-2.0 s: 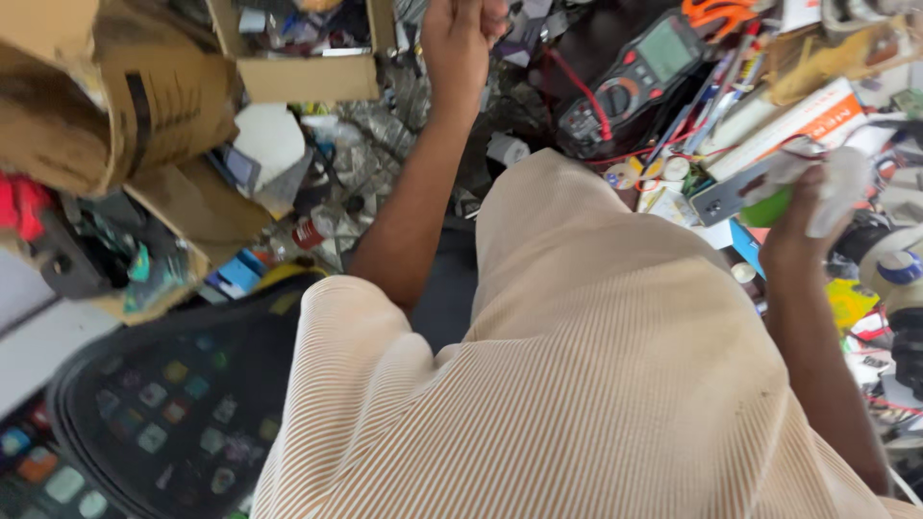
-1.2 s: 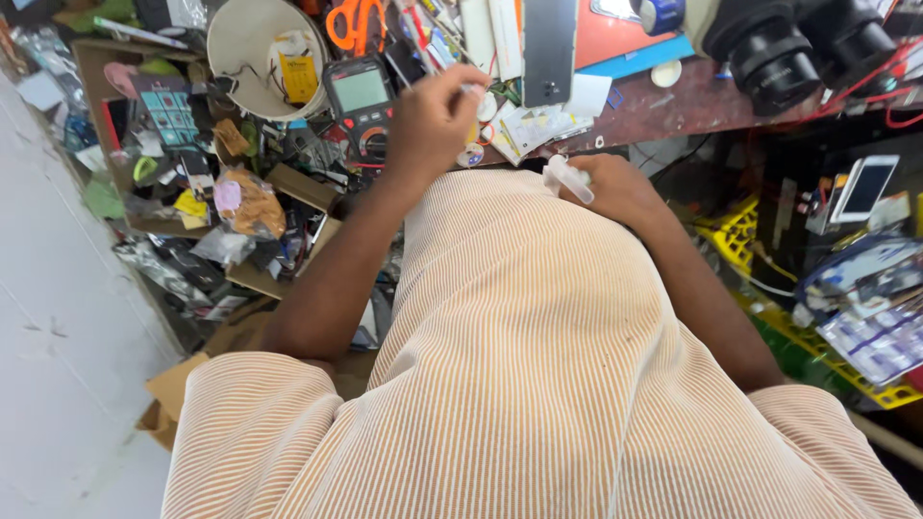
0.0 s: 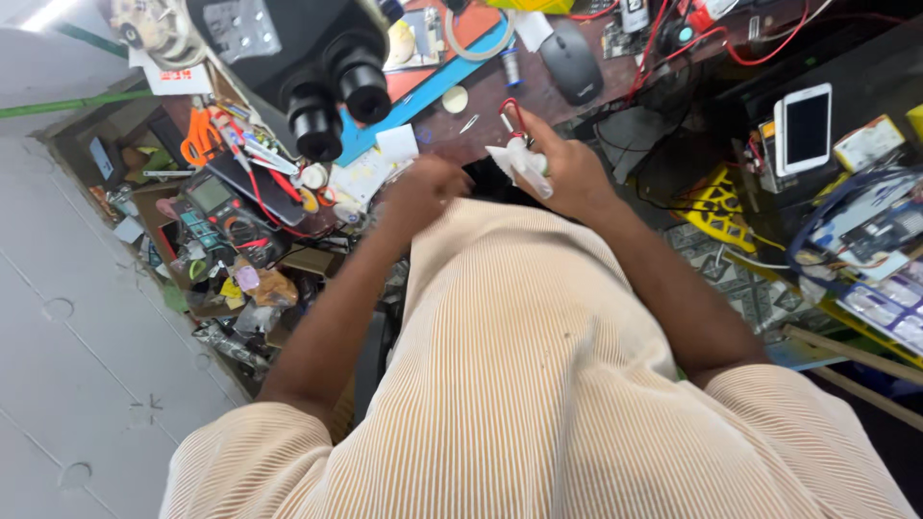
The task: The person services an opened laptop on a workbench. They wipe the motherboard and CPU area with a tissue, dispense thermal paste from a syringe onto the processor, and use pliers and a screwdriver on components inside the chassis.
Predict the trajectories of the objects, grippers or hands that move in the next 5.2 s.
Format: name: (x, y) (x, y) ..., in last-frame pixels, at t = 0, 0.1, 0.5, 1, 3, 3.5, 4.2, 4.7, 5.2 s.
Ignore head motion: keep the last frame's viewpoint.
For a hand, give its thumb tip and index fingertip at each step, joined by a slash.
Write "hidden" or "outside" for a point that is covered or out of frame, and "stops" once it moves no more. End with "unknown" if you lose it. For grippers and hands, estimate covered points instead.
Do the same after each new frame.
green spray bottle with white trigger: (529, 169) (527, 163) (520, 163) (509, 157) (565, 161) (629, 200) (585, 236) (700, 253) (829, 290)
white tissue: (503, 157) (500, 153) (493, 156) (484, 149) (530, 144) (602, 175) (571, 199) (706, 224) hidden
thermal paste syringe: hidden hidden hidden hidden hidden hidden (499, 74) (649, 189) (865, 258)
left hand: (447, 193)/(460, 187) (483, 220)/(499, 217) (532, 248)/(527, 249) (510, 259)/(513, 252) unknown
right hand: (505, 172)/(504, 92) (500, 167)/(499, 82) (491, 173)/(475, 92) (477, 167)/(465, 93) (539, 156)/(547, 101) (603, 185)/(628, 141) (565, 219)/(590, 198) (703, 228)/(711, 223) (805, 290)/(883, 293)

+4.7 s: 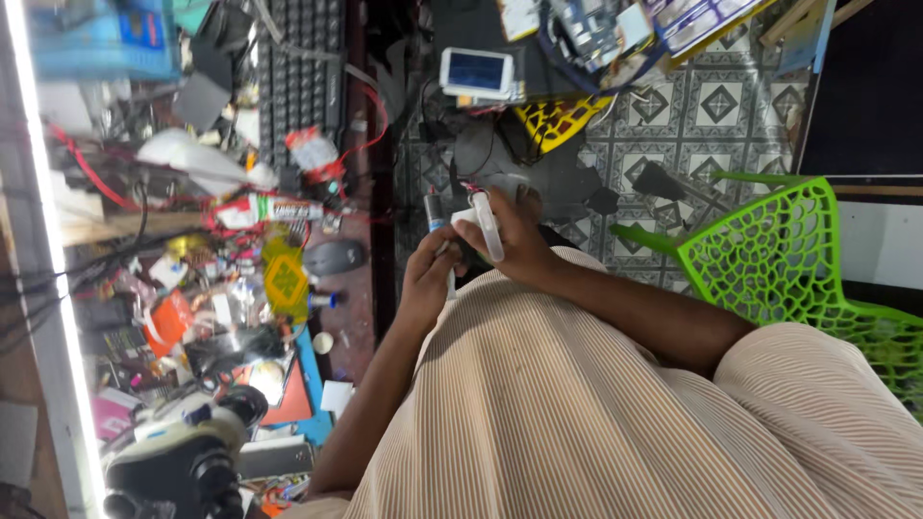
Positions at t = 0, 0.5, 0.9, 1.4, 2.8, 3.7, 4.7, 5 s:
green spray bottle with white trigger: (487, 228) (571, 131) (562, 130) (605, 102) outside outside hidden hidden
thermal paste syringe: (437, 234) (548, 98) (541, 84) (594, 55) outside outside hidden hidden
left hand: (455, 248)/(462, 232) (595, 194)/(570, 126) (567, 135)/(559, 119) (627, 122)/(621, 75) outside outside unknown
right hand: (460, 225)/(469, 209) (559, 152)/(582, 95) (575, 146)/(563, 109) (626, 121)/(619, 104) outside outside unknown

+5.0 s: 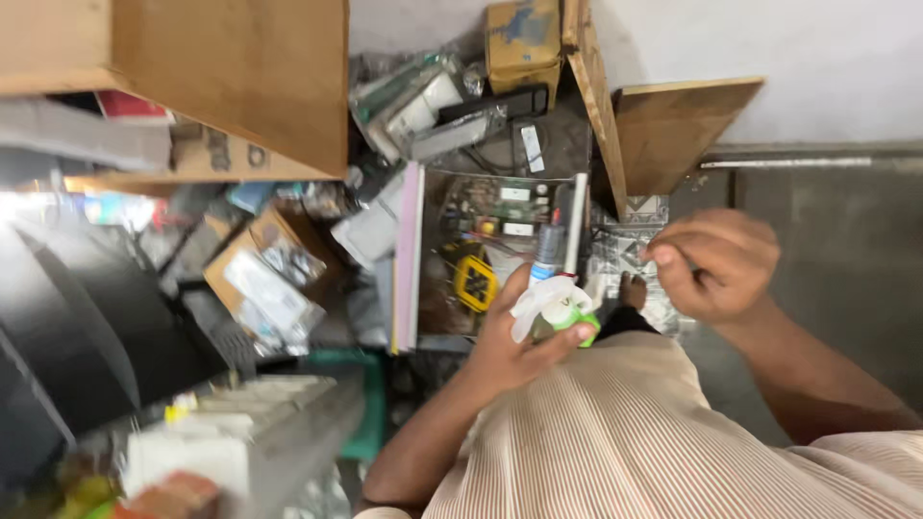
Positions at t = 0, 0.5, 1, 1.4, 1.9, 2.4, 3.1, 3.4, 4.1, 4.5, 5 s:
green spray bottle with white trigger: (565, 313) outside outside outside outside hidden hidden hidden hidden hidden hidden
thermal paste syringe: (545, 259) (867, 123) outside outside outside hidden hidden outside outside hidden hidden
left hand: (585, 332)/(570, 298) (883, 208)/(867, 179) outside outside outside unknown
right hand: (653, 236)/(653, 250) outside outside outside outside outside outside outside outside unknown

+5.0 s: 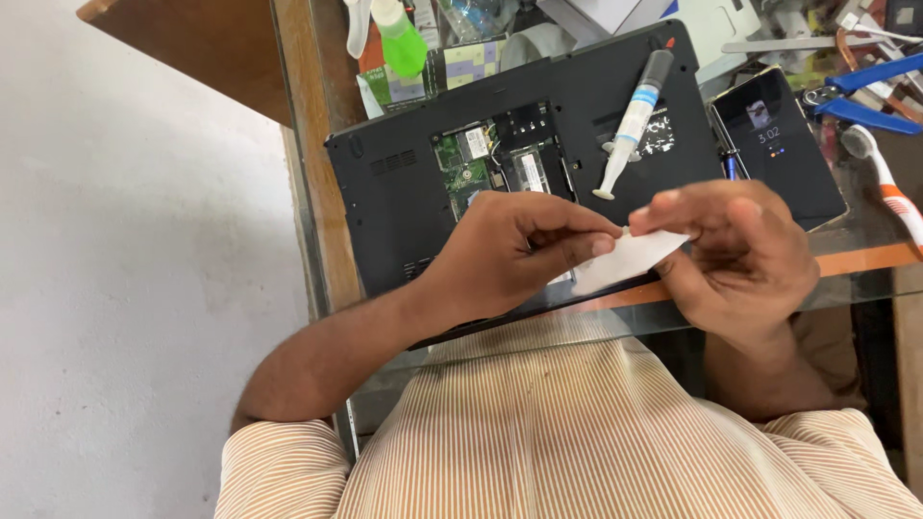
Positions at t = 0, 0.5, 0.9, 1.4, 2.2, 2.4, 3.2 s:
green spray bottle with white trigger: (397, 36) (397, 36) (397, 36) (397, 36) (395, 16) (346, 11) (149, 164)
white tissue: (627, 258) (620, 250) (586, 272) (631, 257) (597, 125) (528, 84) (214, 134)
left hand: (599, 246)/(612, 233) (606, 252)/(598, 239) (590, 247)/(586, 227) (587, 253)/(592, 267) (413, 58)/outside (404, 16)/outside (215, 128)/(122, 138)
right hand: (660, 243)/(748, 192) (643, 243)/(702, 174) (607, 257)/(567, 218) (622, 264)/(598, 221) (585, 126)/(578, 114) (517, 85)/(511, 75) (202, 153)/(199, 144)

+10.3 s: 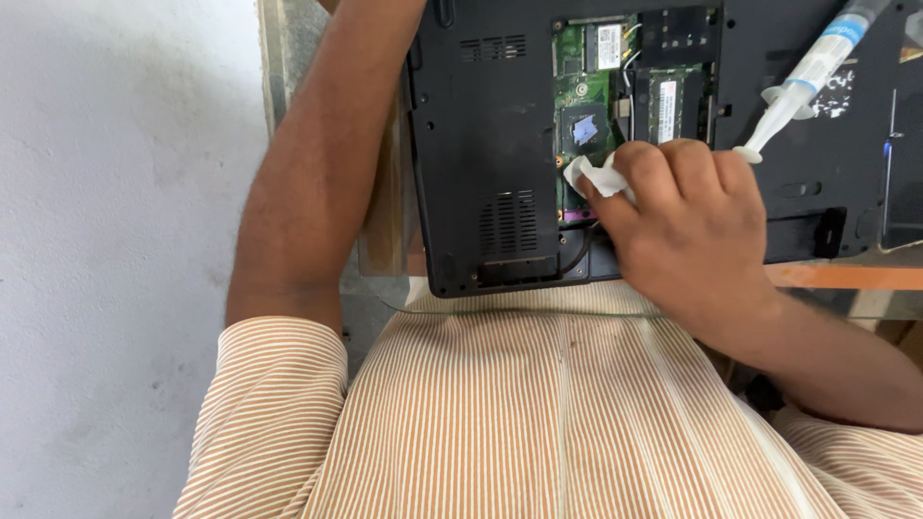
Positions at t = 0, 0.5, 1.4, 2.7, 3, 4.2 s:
white tissue: (596, 176) (587, 166) (594, 171) (612, 194) (606, 186) (604, 176)
right hand: (597, 190)/(608, 177) (595, 197)/(588, 172) (607, 189)/(590, 171) (634, 211)/(602, 177) (634, 211)/(602, 178) (632, 197)/(597, 167)

